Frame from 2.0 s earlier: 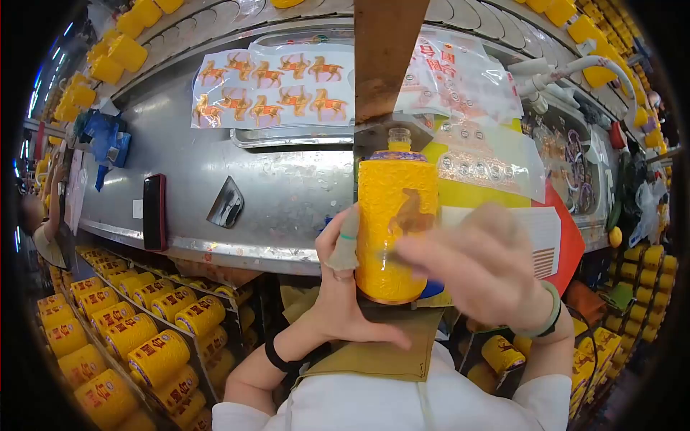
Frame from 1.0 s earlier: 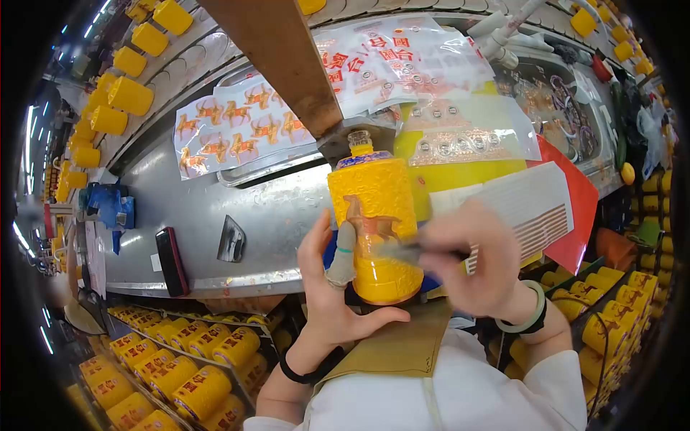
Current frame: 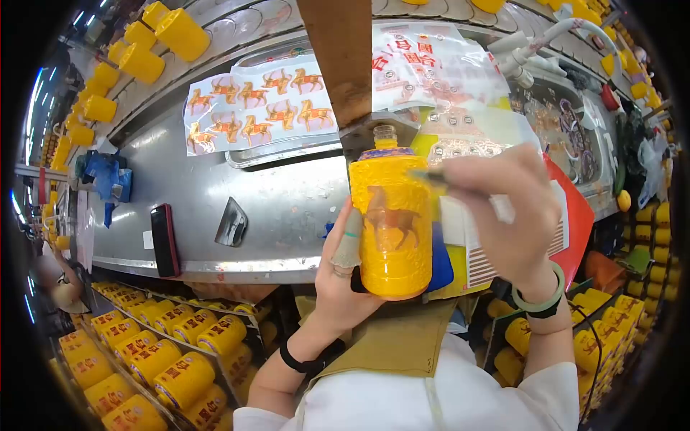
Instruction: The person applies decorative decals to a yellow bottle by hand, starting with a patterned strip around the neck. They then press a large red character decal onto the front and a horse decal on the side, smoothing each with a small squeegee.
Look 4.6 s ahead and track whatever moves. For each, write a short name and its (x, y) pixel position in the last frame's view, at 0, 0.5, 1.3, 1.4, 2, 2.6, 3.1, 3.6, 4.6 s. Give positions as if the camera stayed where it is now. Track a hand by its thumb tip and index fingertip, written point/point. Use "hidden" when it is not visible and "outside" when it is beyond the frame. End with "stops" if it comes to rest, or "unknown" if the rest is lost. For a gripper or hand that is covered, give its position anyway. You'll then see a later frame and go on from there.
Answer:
green and black squeegee: (429, 179) (410, 219) (399, 315) (448, 255) (448, 200) (451, 195) (433, 191) (426, 176) hidden
left hand: (408, 279)/(355, 206) (418, 294)/(351, 202) (405, 299)/(349, 204) (412, 303)/(363, 204) (413, 279)/(372, 209) (408, 272)/(408, 219) (399, 279)/(358, 216) (413, 288)/(353, 216) (400, 280)/(354, 220)
right hand: (463, 188)/(457, 163) (427, 260)/(411, 249) (424, 307)/(417, 311) (447, 264)/(454, 253) (409, 210)/(427, 174) (427, 198)/(428, 181) (446, 196)/(432, 151) (441, 210)/(431, 187) (545, 137)/(544, 127)

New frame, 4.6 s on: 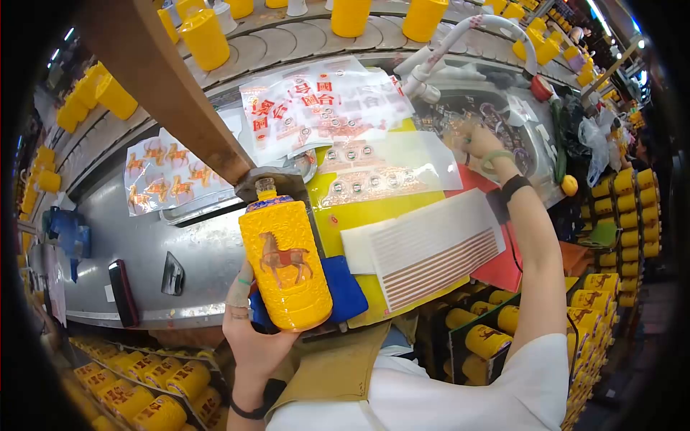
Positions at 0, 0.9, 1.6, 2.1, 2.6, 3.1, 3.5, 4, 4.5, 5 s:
green and black squeegee: hidden (333, 308) (344, 291) (345, 290) (345, 291) (345, 290) (344, 290) (345, 289) (283, 293) (284, 284)
left hand: (306, 313)/(251, 264) (292, 308)/(247, 250) (288, 304)/(247, 245) (286, 303)/(246, 247) (287, 304)/(247, 248) (288, 304)/(247, 248) (289, 304)/(248, 248) (290, 304)/(247, 248) (303, 304)/(246, 252) (312, 319)/(250, 254)
right hand: (464, 146)/(464, 136) (300, 307)/(307, 300) (308, 297)/(323, 283) (309, 297)/(323, 282) (308, 298)/(323, 281) (308, 297)/(323, 281) (308, 297)/(323, 281) (312, 298)/(322, 281) (306, 287)/(281, 272) (317, 305)/(291, 290)

